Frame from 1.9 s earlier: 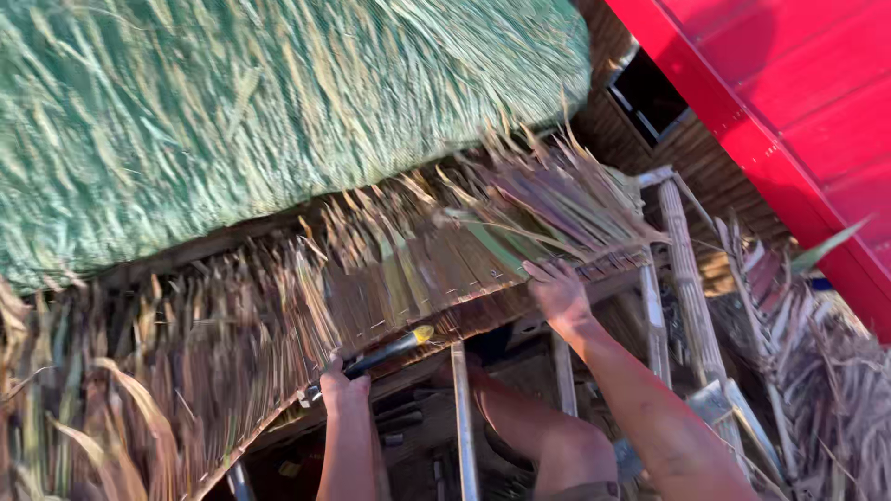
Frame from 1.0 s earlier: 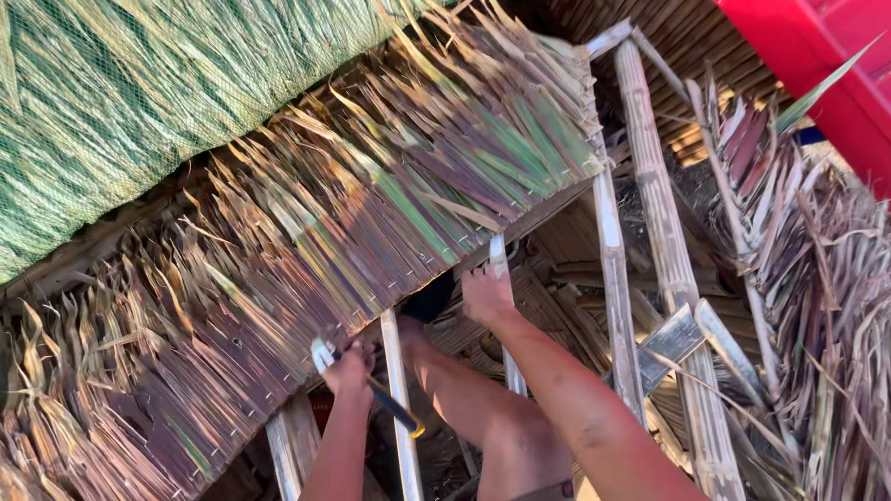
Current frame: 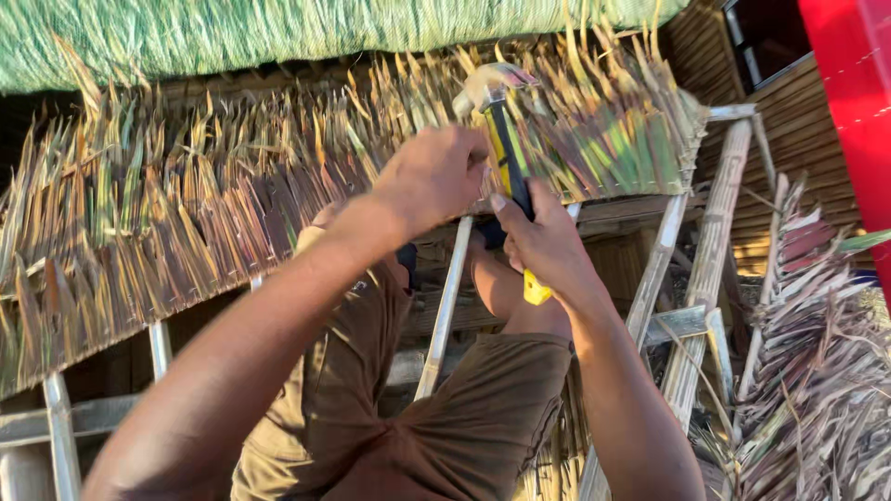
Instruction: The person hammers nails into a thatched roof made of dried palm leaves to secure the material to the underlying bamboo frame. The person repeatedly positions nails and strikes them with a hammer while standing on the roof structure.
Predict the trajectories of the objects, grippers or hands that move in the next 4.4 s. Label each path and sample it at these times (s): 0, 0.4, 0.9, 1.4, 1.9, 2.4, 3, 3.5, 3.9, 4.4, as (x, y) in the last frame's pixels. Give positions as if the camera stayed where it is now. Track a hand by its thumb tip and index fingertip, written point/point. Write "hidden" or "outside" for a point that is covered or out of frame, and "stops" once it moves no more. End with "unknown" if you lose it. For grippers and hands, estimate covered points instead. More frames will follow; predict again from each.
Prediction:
yellow and black claw hammer: (511, 174) (435, 268) (212, 360) (191, 379) (197, 341) (289, 359) (385, 449) outside outside (759, 168)
left hand: (481, 175)/(482, 165) (409, 264)/(419, 246) (221, 382)/(206, 369) (227, 439)/(180, 413) (224, 439)/(182, 415) (222, 439)/(184, 415) outside outside outside (627, 241)/(617, 238)
right hand: (496, 207)/(502, 211) (418, 284)/(427, 285) (204, 381)/(221, 384) (184, 392)/(198, 392) (193, 359)/(208, 358) (295, 375)/(299, 367) (408, 481)/(414, 478) outside outside (765, 186)/(781, 207)

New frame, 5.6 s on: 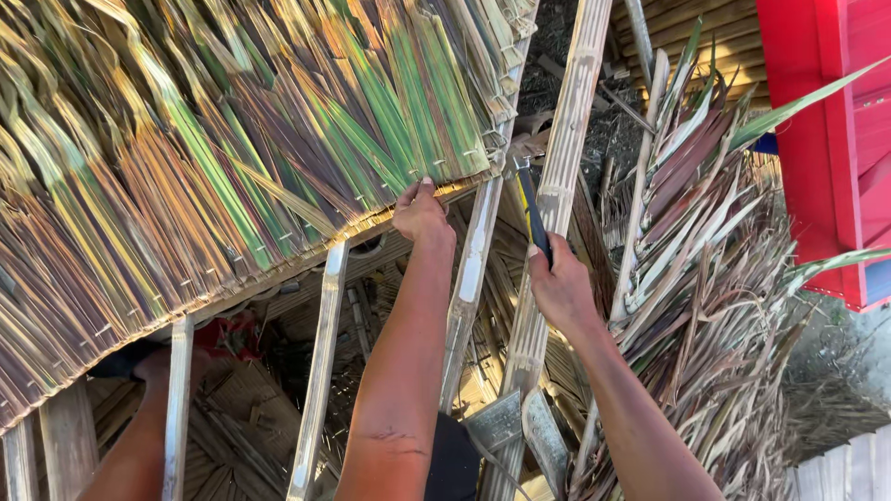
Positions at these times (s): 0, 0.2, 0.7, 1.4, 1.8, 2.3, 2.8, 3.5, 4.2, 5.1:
palm leaf thatch panel: (181, 181) (187, 178) (227, 184) stops
yellow and black claw hammer: (535, 223) (530, 234) (526, 238) (534, 243) (539, 240) (528, 244) (532, 241) (529, 244) (526, 246) (541, 242)
left hand: (429, 186)/(425, 188) (439, 207)/(438, 209) (471, 198)/(474, 188) (482, 209)/(489, 200) (480, 208)/(487, 195) (483, 209)/(487, 199) (485, 204)/(486, 194) (482, 208)/(489, 199) (453, 206)/(449, 204) (455, 206)/(446, 215)
right hand: (537, 253)/(541, 243) (531, 261)/(536, 252) (530, 263)/(534, 266) (534, 268)/(539, 268) (541, 269)/(544, 266) (531, 272)/(539, 276) (535, 271)/(540, 273) (531, 269)/(535, 276) (528, 274)/(534, 284) (540, 267)/(547, 280)

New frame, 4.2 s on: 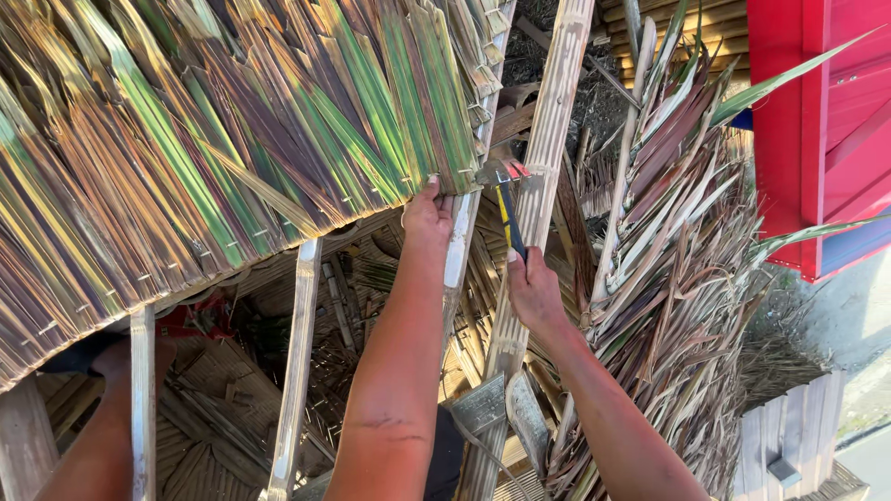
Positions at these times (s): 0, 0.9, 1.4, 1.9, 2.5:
yellow and black claw hammer: (511, 227) (528, 225) (524, 232) (532, 218) (379, 363)
left hand: (434, 182)/(430, 180) (436, 182)/(426, 192) (442, 174)/(476, 222) (450, 179)/(478, 227) (265, 335)/(271, 319)
right hand: (513, 257)/(518, 266) (526, 250)/(532, 263) (528, 260)/(531, 262) (529, 249)/(539, 251) (407, 402)/(434, 392)

